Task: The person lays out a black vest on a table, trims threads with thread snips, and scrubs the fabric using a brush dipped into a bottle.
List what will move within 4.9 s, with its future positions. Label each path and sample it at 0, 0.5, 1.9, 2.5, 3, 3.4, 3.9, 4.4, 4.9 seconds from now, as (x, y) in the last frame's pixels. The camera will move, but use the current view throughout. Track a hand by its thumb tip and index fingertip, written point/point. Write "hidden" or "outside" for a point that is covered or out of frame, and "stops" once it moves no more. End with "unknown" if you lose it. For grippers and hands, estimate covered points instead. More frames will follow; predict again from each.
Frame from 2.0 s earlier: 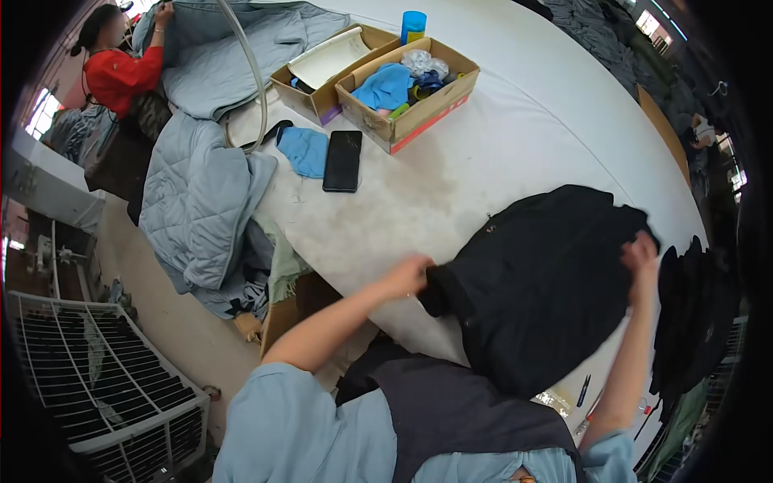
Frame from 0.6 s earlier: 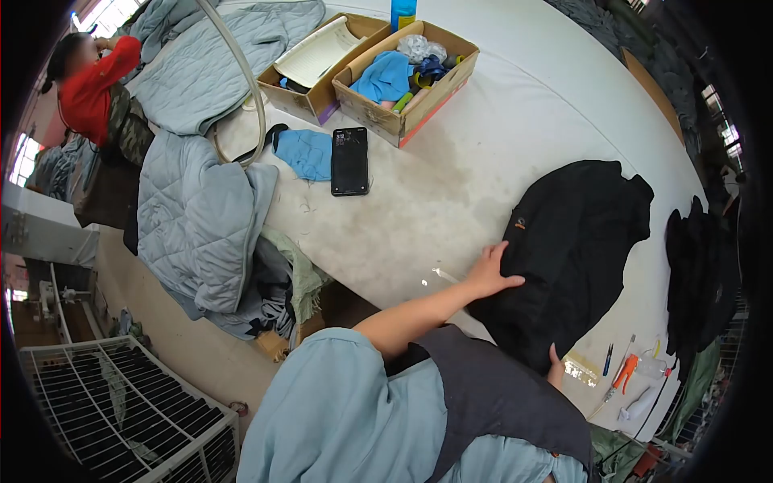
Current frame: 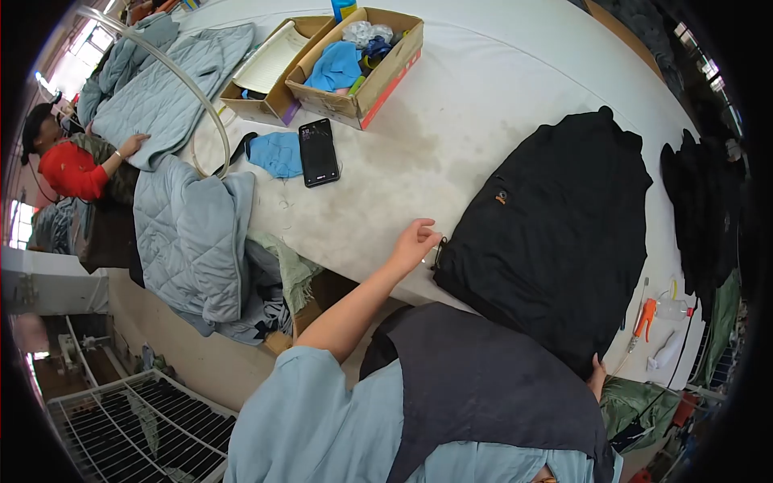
black zip-up vest: (563, 235) (599, 241) (557, 261) (575, 257) (544, 269) (540, 264) (540, 255) (532, 269) (519, 273)
left hand: (445, 241)/(435, 224) (539, 225)/(522, 204) (432, 290)/(426, 271) (525, 271)/(520, 261) (496, 242)/(487, 222) (492, 245)/(476, 236) (520, 158)/(514, 169) (518, 120)/(509, 130) (549, 222)/(560, 205)
right hand: (598, 351)/(598, 350) (623, 327)/(624, 324) (583, 379)/(589, 371) (617, 318)/(616, 311) (612, 295)/(617, 293) (620, 294)/(624, 297) (627, 234)/(618, 233) (624, 193)/(618, 197) (602, 231)/(608, 215)

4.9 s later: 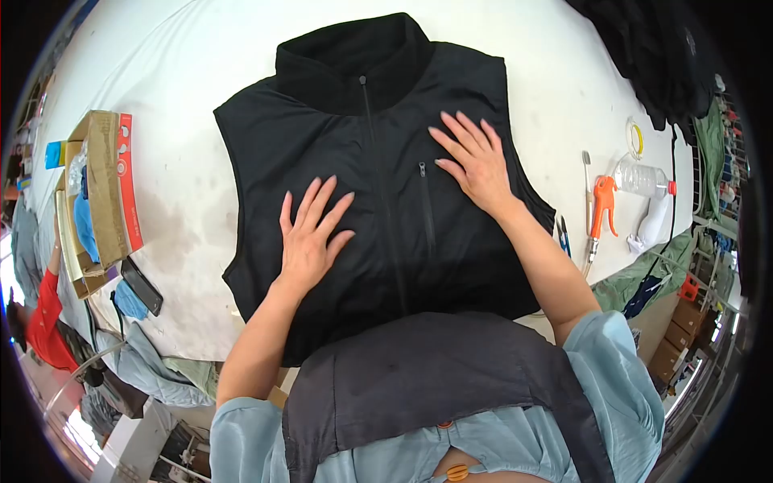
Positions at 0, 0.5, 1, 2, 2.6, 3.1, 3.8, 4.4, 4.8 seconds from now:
black zip-up vest: (386, 229) (386, 229) (386, 229) (378, 215) (380, 210) (383, 222) (381, 226) (374, 210) (382, 185)
left hand: (331, 218)/(330, 185) (350, 305)/(342, 279) (393, 323)/(393, 297) (435, 252)/(436, 250) (477, 215)/(481, 217) unknown
right hand: (454, 149)/(451, 119) (493, 238)/(501, 212) (504, 238)/(515, 215) (444, 138)/(434, 115) (440, 101)/(434, 75) stops

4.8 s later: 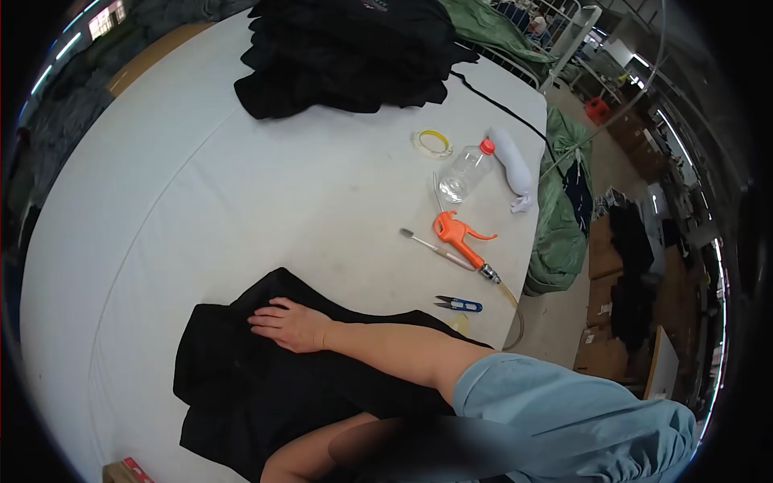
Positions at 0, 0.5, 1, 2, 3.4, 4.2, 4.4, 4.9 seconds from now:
black zip-up vest: (316, 392) (321, 388) (322, 391) (315, 391) (342, 433) (337, 436) (337, 436) (324, 434)
right hand: (274, 340)/(255, 329) (274, 340)/(255, 329) (274, 340)/(257, 330) (275, 340)/(257, 330) (411, 436)/(403, 437) (407, 431)/(401, 435) (403, 429)/(397, 434) (306, 302)/(299, 293)

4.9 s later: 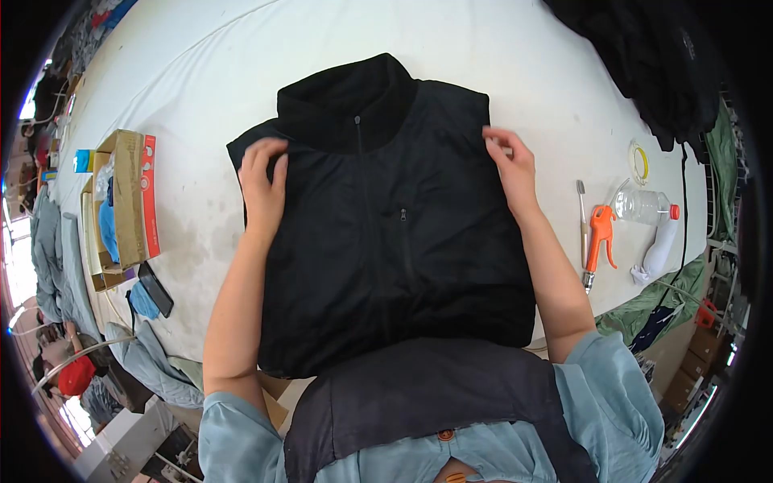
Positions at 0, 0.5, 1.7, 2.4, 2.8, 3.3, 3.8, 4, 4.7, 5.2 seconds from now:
black zip-up vest: (384, 248) (376, 243) (345, 238) (353, 195) (353, 232) (340, 252) (335, 266) (318, 288) (349, 342) (358, 268)
left hand: (285, 157)/(283, 145) (236, 125)/(231, 131) (216, 161)/(199, 130) (243, 334)/(236, 328) (253, 358)/(240, 347) (302, 376)/(301, 365) (294, 360)/(268, 361) (301, 335)/(270, 336) (165, 386)/(162, 375) (330, 381)/(329, 362)
right hand: (491, 140)/(489, 129) (472, 84)/(486, 93) (444, 110)/(465, 80) (549, 270)/(553, 252) (505, 315)/(513, 301) (381, 358)/(364, 351) (385, 343)/(368, 340) (457, 276)/(427, 256) (638, 264)/(633, 233) (475, 340)/(463, 334)

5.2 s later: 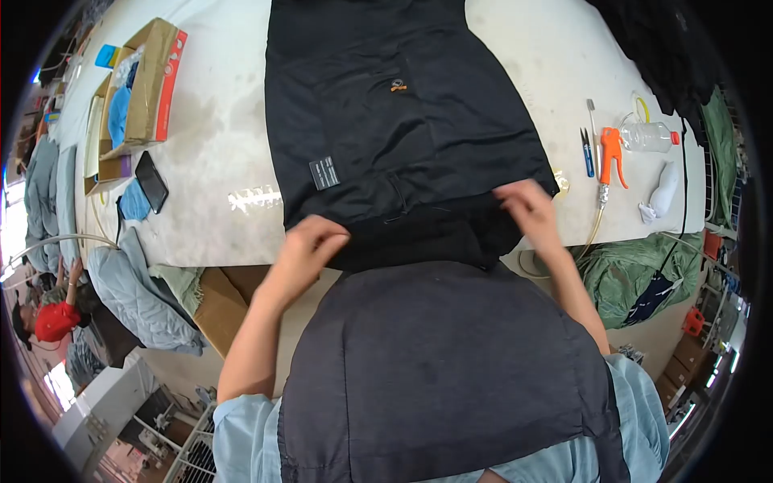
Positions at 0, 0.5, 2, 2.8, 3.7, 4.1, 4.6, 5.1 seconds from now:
black zip-up vest: (399, 103) (392, 116) (397, 114) (392, 108) (394, 111) (392, 115) (388, 116) (385, 117)
left hand: (344, 249)/(347, 223) (368, 251)/(377, 246) (423, 222)/(414, 210) (418, 222)/(397, 209) (339, 229)/(321, 199) (359, 246)/(372, 239) (376, 220)/(385, 226) (371, 219)/(393, 228)
right hand: (510, 205)/(499, 195) (456, 227)/(447, 228) (436, 234)/(440, 239) (413, 206)/(417, 177) (463, 214)/(457, 192) (449, 225)/(442, 235) (413, 208)/(415, 226) (429, 195)/(430, 222)

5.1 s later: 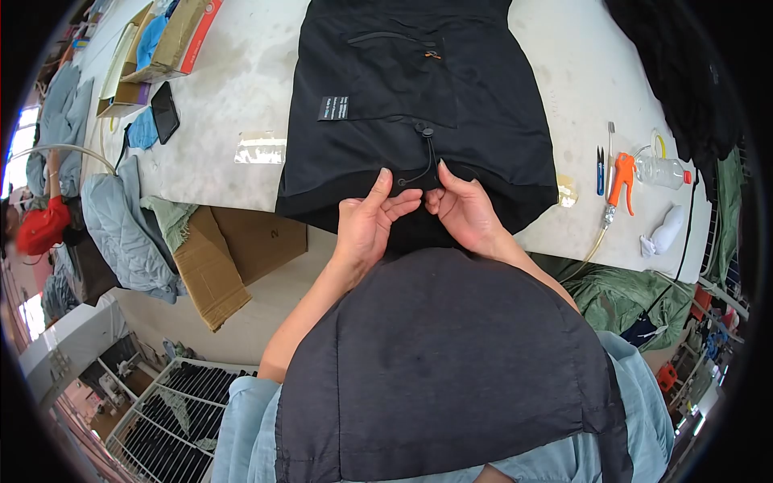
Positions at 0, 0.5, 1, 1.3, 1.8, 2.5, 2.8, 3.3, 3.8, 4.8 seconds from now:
black zip-up vest: (417, 75) (423, 71) (427, 81) (437, 79) (460, 80) (467, 80) (463, 71) (449, 65) (438, 60) (430, 61)
left hand: (382, 169)/(402, 185) (386, 170)/(407, 183) (390, 242)/(400, 214) (410, 198)/(416, 184) (466, 152)/(474, 166) (477, 177)/(480, 149) (476, 164)/(484, 144) (485, 200)/(487, 188) (468, 133)/(484, 134) (471, 171)/(482, 167)
right hand: (444, 160)/(440, 186) (441, 159)/(420, 174) (477, 248)/(459, 221) (490, 197)/(487, 191) (511, 150)/(511, 167) (527, 140)/(521, 152) (530, 148)/(524, 159) (506, 153)/(504, 168) (490, 170)/(494, 166) (477, 180)/(492, 171)

